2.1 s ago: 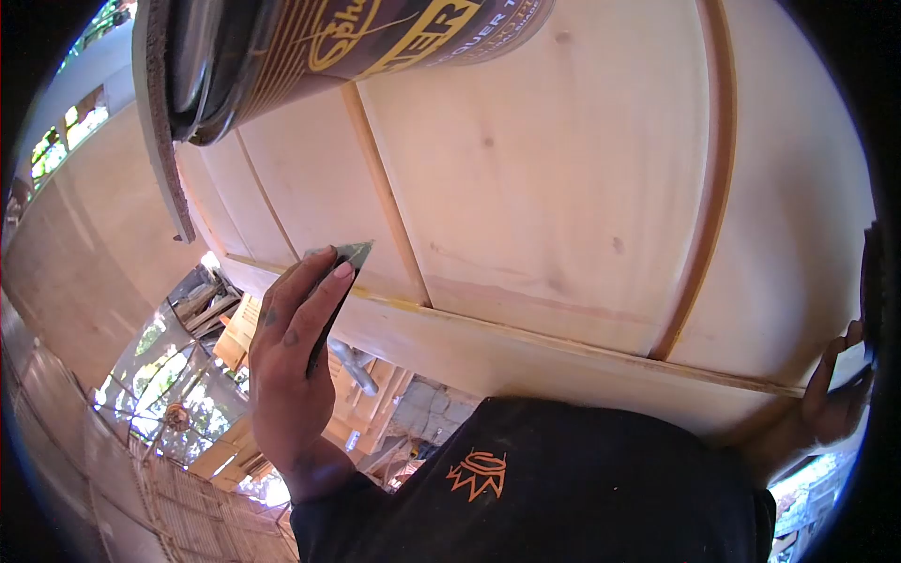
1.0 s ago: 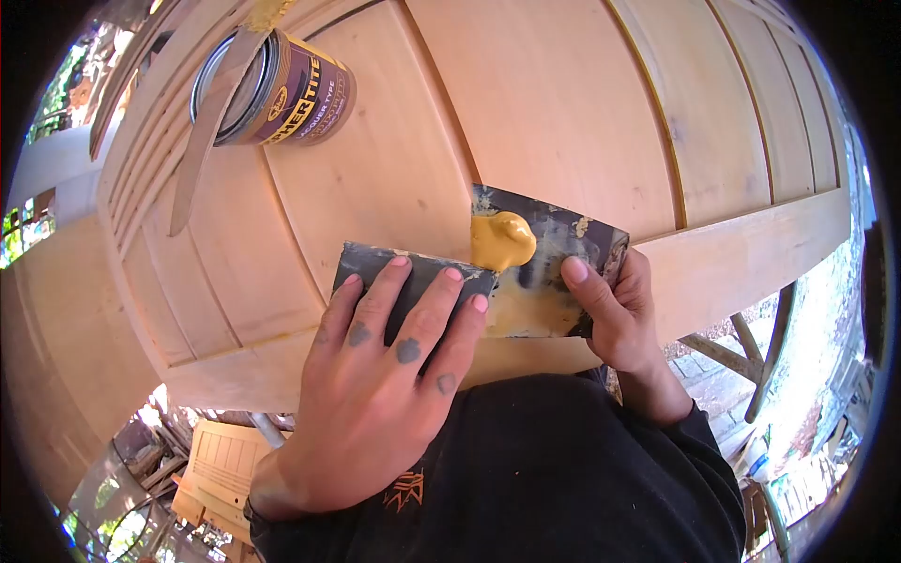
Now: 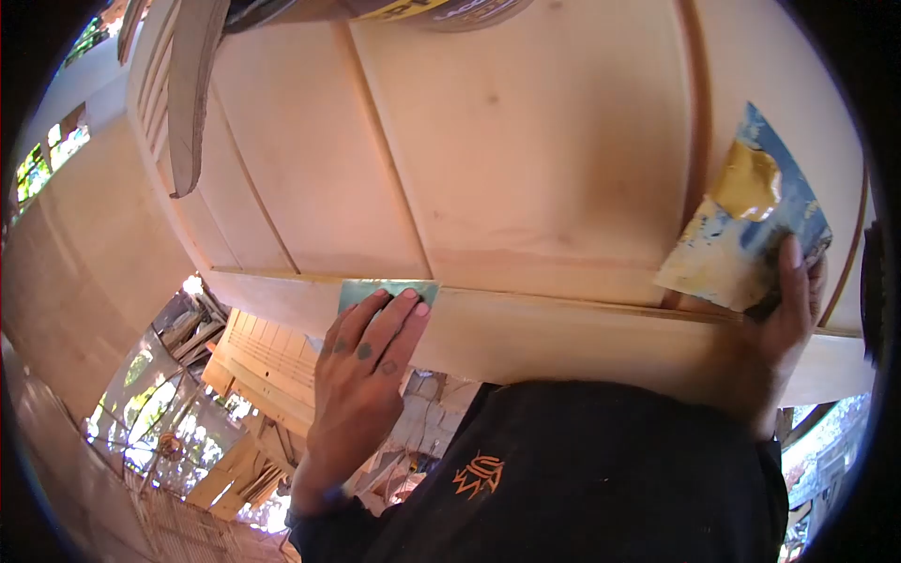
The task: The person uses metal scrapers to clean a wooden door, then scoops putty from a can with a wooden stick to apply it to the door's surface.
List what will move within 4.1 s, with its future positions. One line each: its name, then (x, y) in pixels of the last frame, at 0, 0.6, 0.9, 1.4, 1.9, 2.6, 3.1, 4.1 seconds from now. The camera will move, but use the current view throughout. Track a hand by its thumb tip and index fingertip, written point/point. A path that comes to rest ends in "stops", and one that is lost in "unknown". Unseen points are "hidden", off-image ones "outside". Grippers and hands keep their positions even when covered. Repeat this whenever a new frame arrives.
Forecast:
small dark metal scraper: (383, 312) (409, 313) (383, 300) (513, 288) (609, 307) (458, 326) (440, 312) (549, 300)
wide metal scraper with yellow putty blob: (746, 218) (758, 237) (750, 240) (724, 237) (727, 288) (706, 248) (694, 240) (693, 260)
left hand: (396, 355)/(424, 312) (386, 339)/(438, 305) (377, 326)/(424, 295) (481, 349)/(555, 311) (619, 383)/(680, 329) (418, 347)/(488, 299) (436, 343)/(481, 301) (540, 359)/(611, 312)
right hand: (794, 245)/(785, 213) (803, 262)/(801, 228) (791, 272)/(790, 235) (766, 250)/(744, 223) (757, 293)/(734, 262) (736, 256)/(716, 245) (732, 251)/(717, 233) (721, 269)/(699, 253)

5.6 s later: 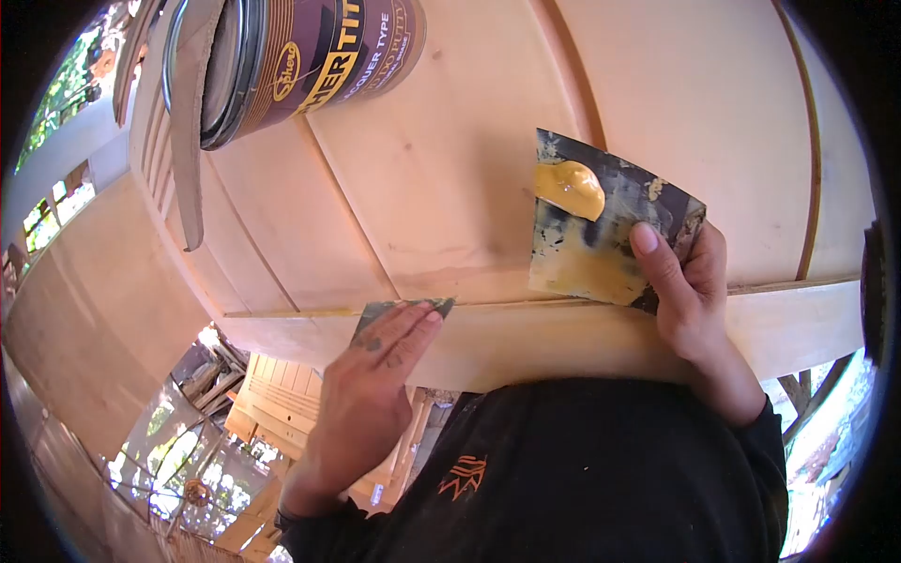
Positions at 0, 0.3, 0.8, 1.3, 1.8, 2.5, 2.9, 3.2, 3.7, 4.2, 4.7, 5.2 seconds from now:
small dark metal scraper: (397, 331) (420, 330) (437, 317) (388, 318) (480, 307) (508, 310) (422, 346) (451, 337) (503, 293) (470, 365) (500, 368) (475, 380)
wide metal scraper with yellow putty blob: (610, 222) (608, 224) (618, 208) (612, 214) (622, 244) (626, 244) (626, 232) (642, 220) (659, 300) (644, 323) (625, 321) (632, 274)
left hand: (396, 365)/(435, 316) (425, 364)/(460, 316) (420, 346)/(468, 309) (372, 350)/(412, 316) (497, 364)/(547, 309) (505, 360)/(573, 306) (418, 369)/(453, 306) (421, 360)/(467, 303) (529, 339)/(551, 333) (462, 424)/(545, 373) (486, 422)/(589, 365) (428, 418)/(516, 354)
right hand: (640, 229)/(620, 218) (641, 227)/(622, 218) (648, 213)/(626, 209) (641, 219)/(622, 220) (655, 237)/(628, 226) (660, 240)/(634, 231) (656, 226)/(633, 220) (670, 221)/(649, 224) (713, 274)/(666, 247) (685, 320)/(648, 290) (658, 313)/(627, 306) (662, 263)/(636, 257)

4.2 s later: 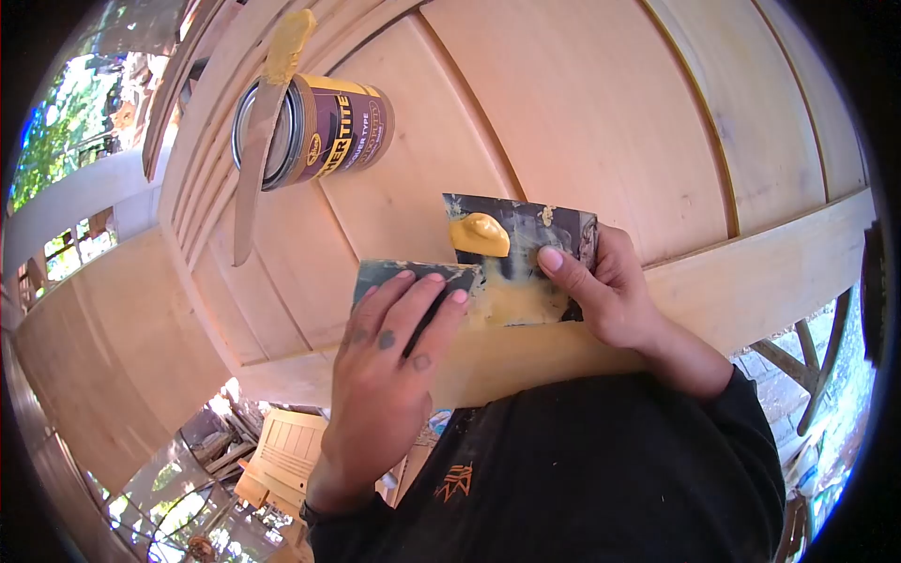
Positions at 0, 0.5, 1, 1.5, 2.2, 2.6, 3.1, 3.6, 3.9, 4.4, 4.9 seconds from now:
small dark metal scraper: (412, 300) (423, 288) (421, 318) (417, 320) (431, 304) (412, 280) (410, 293) (424, 288) (437, 281) (465, 305) (476, 305)
wide metal scraper with yellow putty blob: (521, 260) (515, 268) (525, 244) (549, 200) (544, 196) (543, 200) (537, 213) (513, 264) (515, 270) (561, 191) (559, 179)
left hand: (415, 354)/(458, 299) (426, 339)/(475, 279) (392, 351)/(443, 296) (419, 358)/(444, 316) (431, 334)/(463, 302) (391, 309)/(431, 269) (397, 322)/(427, 283) (435, 341)/(463, 282) (442, 331)/(476, 277) (433, 341)/(479, 293) (487, 342)/(511, 292)
right hand: (545, 249)/(522, 243) (533, 255)/(518, 261) (542, 231)/(530, 235) (569, 205)/(564, 200) (572, 199)/(566, 204) (571, 204)/(564, 209) (555, 203)/(545, 204) (529, 251)/(513, 252) (529, 264)/(520, 270) (587, 183)/(573, 182) (588, 182)/(580, 190)

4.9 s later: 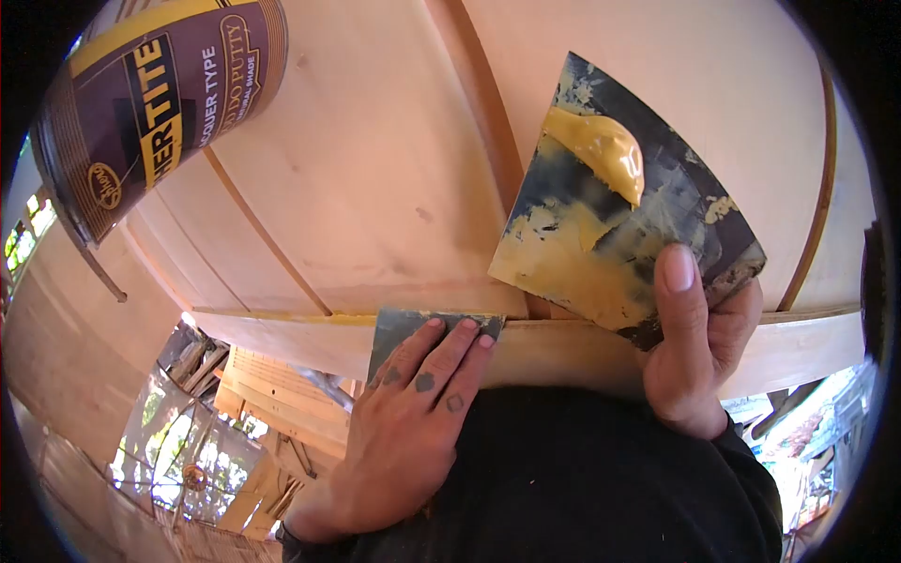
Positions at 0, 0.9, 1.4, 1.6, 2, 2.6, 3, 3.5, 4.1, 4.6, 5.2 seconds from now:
small dark metal scraper: (431, 352) (373, 340) (326, 327) (306, 318) (338, 319) (308, 333) (303, 437) (396, 504) (402, 431) (347, 279) (494, 309)
wide metal scraper with yellow putty blob: (619, 208) (616, 243) (633, 417) (639, 432) (676, 430) (664, 418) (539, 440) (471, 518) (571, 464) (752, 380) (759, 369)
left hand: (444, 405)/(484, 341) (406, 401)/(441, 361) (374, 398)/(388, 376) (341, 387)/(353, 367) (360, 382)/(369, 363) (348, 385)/(351, 366) (292, 443)/(313, 431) (393, 485)/(402, 535) (391, 430)/(417, 469) (364, 332)/(395, 297) (521, 378)/(540, 351)
right hand: (679, 252)/(652, 245) (681, 269)/(649, 243) (660, 475)/(694, 426) (652, 476)/(679, 445) (680, 472)/(702, 446) (679, 460)/(701, 433) (573, 474)/(586, 442) (495, 537)/(485, 516) (611, 499)/(625, 461) (763, 405)/(771, 364) (774, 383)/(784, 345)

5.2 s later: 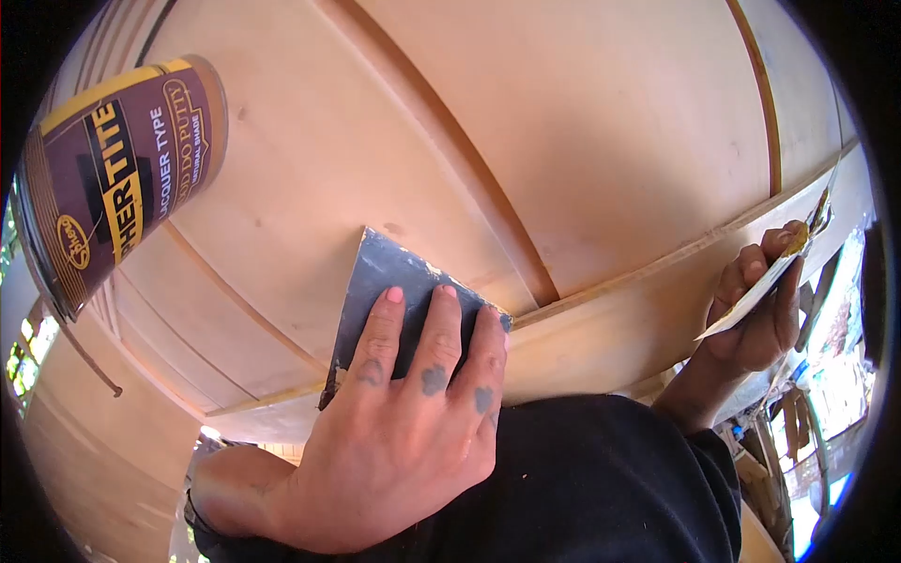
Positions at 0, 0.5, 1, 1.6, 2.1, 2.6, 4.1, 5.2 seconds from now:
small dark metal scraper: (408, 317) (352, 343) (323, 366) (371, 333) (364, 328) (434, 492) outside outside
wide metal scraper with yellow putty blob: (771, 267) (760, 324) (777, 325) (837, 291) (841, 289) (728, 324) (719, 524) (718, 470)
left hand: (469, 387)/(481, 348) (395, 415)/(407, 369) (368, 429)/(371, 383) (422, 418)/(426, 359) (427, 419)/(442, 358) (448, 542)/(399, 430) outside outside
right hand: (796, 273)/(786, 223) (789, 323)/(781, 275) (805, 319)/(805, 282) (859, 283)/(858, 255) (857, 282)/(861, 251) (796, 334)/(770, 261) (742, 529)/(734, 503) (748, 464)/(732, 448)

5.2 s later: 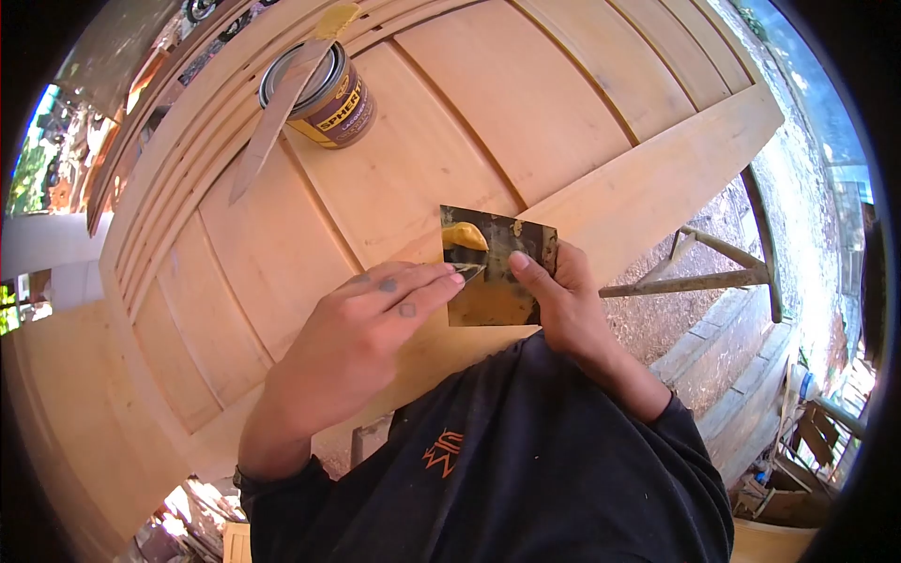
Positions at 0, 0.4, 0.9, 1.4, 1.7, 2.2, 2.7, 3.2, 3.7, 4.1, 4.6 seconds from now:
small dark metal scraper: (436, 277) (429, 300) (432, 185) (477, 196) (479, 212) (484, 206) (489, 195) (492, 132) (513, 108) (530, 120) (534, 127)
wide metal scraper with yellow putty blob: (497, 267) (502, 262) (575, 114) (592, 98) (589, 106) (590, 105) (600, 109) (562, 119) (565, 118) stops
left hand: (396, 314)/(454, 277) (425, 323)/(466, 295) (425, 183)/(411, 166) (500, 215)/(498, 185) (507, 226)/(503, 200) (504, 219)/(511, 198) (494, 206)/(502, 191) (514, 155)/(516, 127) (533, 131)/(536, 100) (562, 144)/(556, 116) (559, 151)/(554, 119)
right hand: (513, 251)/(497, 251) (521, 251)/(508, 254) (600, 101)/(590, 102) (610, 99)/(610, 79) (607, 123)/(607, 85) (606, 116)/(612, 87) (620, 118)/(626, 89) (570, 101)/(552, 106) (572, 105)/(552, 107) (578, 110)/(558, 113) (579, 103)/(559, 107)

